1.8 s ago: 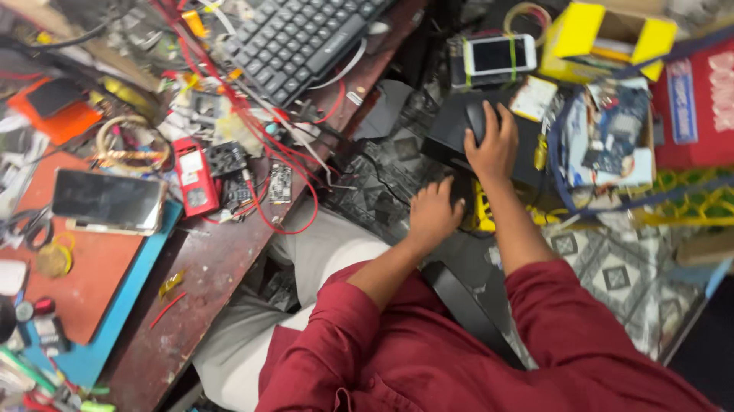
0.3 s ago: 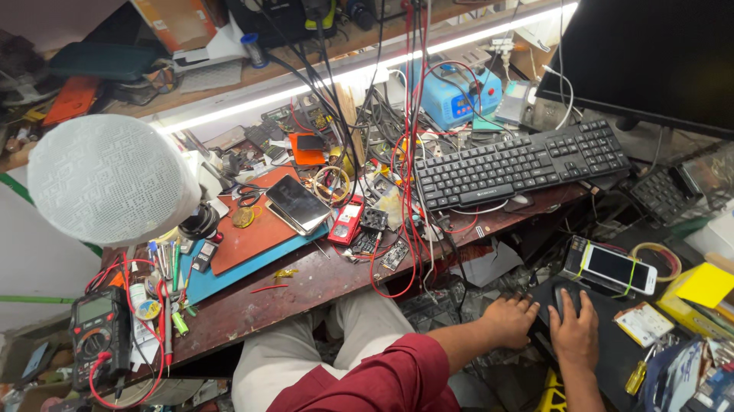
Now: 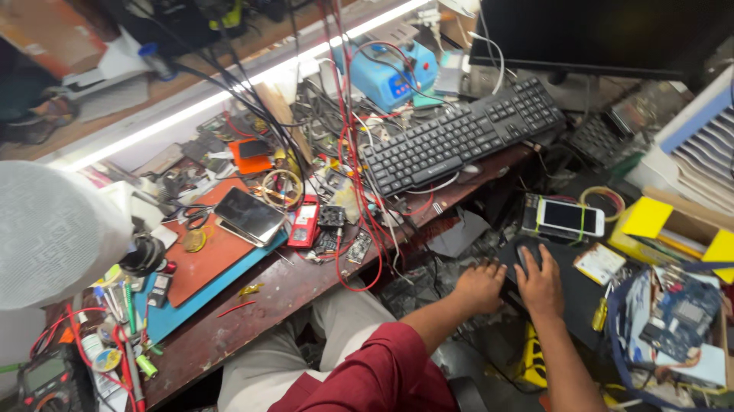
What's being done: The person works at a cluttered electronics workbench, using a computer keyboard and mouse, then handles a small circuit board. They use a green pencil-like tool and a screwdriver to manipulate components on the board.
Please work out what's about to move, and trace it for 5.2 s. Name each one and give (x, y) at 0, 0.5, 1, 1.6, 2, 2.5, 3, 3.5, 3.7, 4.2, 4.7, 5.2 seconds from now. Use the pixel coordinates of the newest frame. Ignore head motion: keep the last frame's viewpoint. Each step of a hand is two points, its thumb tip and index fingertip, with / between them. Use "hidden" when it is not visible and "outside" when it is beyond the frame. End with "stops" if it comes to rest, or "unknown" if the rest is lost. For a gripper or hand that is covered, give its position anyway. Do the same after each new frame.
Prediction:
left hand: (511, 303)/(515, 252) (511, 301)/(515, 252) (502, 299)/(513, 256) (502, 300)/(516, 258) (500, 298)/(515, 258) (497, 298)/(513, 259) (497, 301)/(514, 261) (496, 299)/(514, 260) (494, 299)/(513, 260) (483, 298)/(502, 272) (484, 299)/(490, 289) (481, 301)/(488, 291)
right hand: (505, 245)/(516, 219) (506, 248)/(518, 221) (519, 252)/(535, 222) (522, 251)/(542, 224) (520, 249)/(541, 222) (516, 245)/(537, 221) (521, 250)/(539, 225) (524, 251)/(545, 229) (522, 250)/(544, 226) stops

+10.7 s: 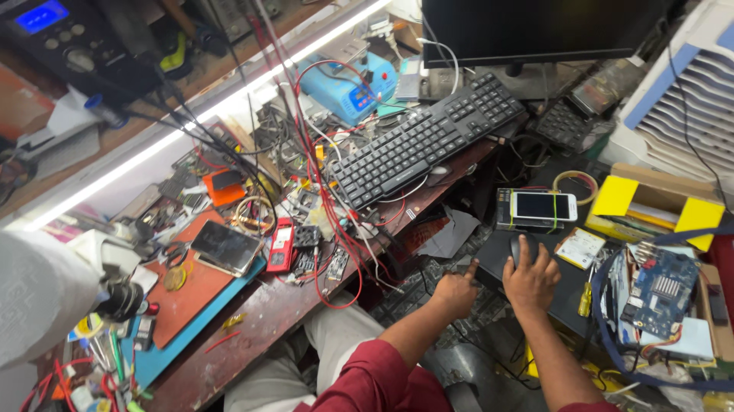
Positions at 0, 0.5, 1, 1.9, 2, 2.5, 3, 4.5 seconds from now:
black computer mouse: (521, 251) (519, 253) (522, 249) (521, 250) (522, 249) (524, 249) (517, 251) (514, 264)
left hand: (472, 301)/(476, 289) (476, 300)/(484, 276) (471, 292)/(491, 263) (467, 302)/(490, 262) (466, 302)/(490, 263) (427, 345)/(424, 330) (423, 346)/(426, 334) (190, 334)/(176, 325)
right hand: (503, 243)/(520, 210) (505, 243)/(520, 212) (503, 243)/(520, 209) (501, 244)/(510, 214) (502, 244)/(512, 214) (499, 245)/(515, 211) (469, 249)/(493, 219) (203, 330)/(192, 318)

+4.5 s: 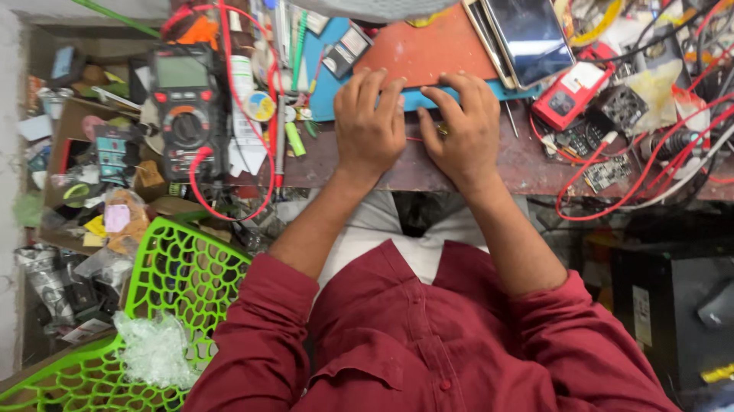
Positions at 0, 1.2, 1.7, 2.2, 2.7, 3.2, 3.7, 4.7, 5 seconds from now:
short red wire piece: (431, 140) (431, 140) (431, 140) (431, 140) (431, 140) (431, 140) (431, 140) (430, 116) (430, 126)
crumpled yellow tape scrap: (442, 128) (442, 128) (442, 128) (442, 128) (442, 128) (442, 128) (442, 128) (431, 148) (433, 138)
left hand: (403, 100)/(399, 76) (420, 106)/(410, 70) (410, 109)/(408, 72) (406, 113)/(403, 74) (410, 115)/(399, 75) (412, 114)/(401, 75) (409, 131)/(412, 119) (436, 140)/(427, 109) (422, 138)/(421, 129)
right hand: (422, 110)/(428, 88) (431, 117)/(456, 65) (417, 116)/(429, 76) (410, 117)/(421, 77) (407, 123)/(419, 83) (408, 121)/(420, 80) (507, 106)/(539, 75) (435, 139)/(430, 124) (435, 139)/(436, 120)

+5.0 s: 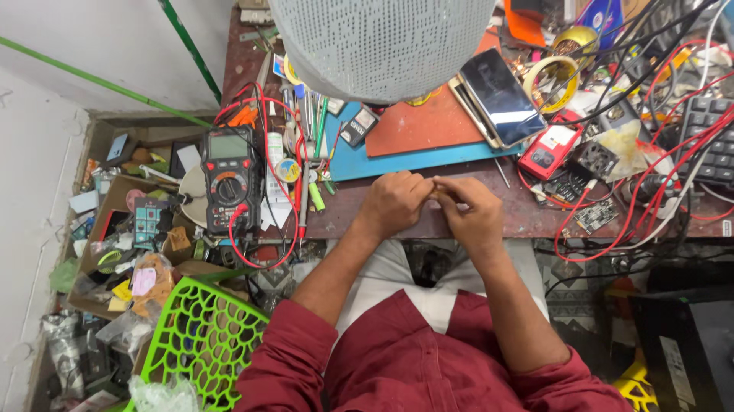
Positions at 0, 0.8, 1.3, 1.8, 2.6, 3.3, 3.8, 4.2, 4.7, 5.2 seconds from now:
short red wire piece: (434, 183) (418, 168) hidden hidden hidden hidden hidden hidden hidden hidden
left hand: (427, 194)/(426, 187) (421, 166)/(402, 171) (266, 295)/(288, 255) (346, 238)/(335, 242) (436, 174)/(421, 171) (423, 178)/(429, 161) (423, 174)/(418, 160) (421, 175)/(417, 161) (424, 173)/(419, 158) (428, 178)/(420, 159)
right hand: (439, 194)/(438, 177) (431, 173)/(437, 152) (424, 182)/(425, 166) (431, 186)/(435, 184) (445, 175)/(457, 160) (439, 181)/(444, 155) (427, 183)/(428, 154) (427, 183)/(426, 156) (425, 181)/(428, 154) (421, 186)/(425, 159)

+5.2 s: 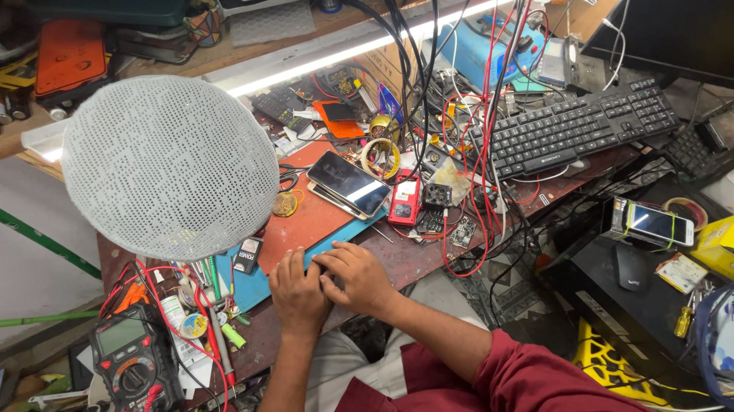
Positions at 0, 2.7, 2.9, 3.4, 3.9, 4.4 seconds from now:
opened phone chassis with circuit board: hidden hidden hidden (360, 277) (344, 285) (343, 291)
left hand: (328, 269)/(315, 257) (327, 259)/(315, 250) (328, 261)/(316, 255) (362, 311)/(322, 265) (361, 316)/(324, 274) (351, 311)/(329, 276)
right hand: (324, 279)/(317, 256) outside outside (390, 258)/(380, 254) (392, 240)/(386, 245) (385, 267)/(387, 267)

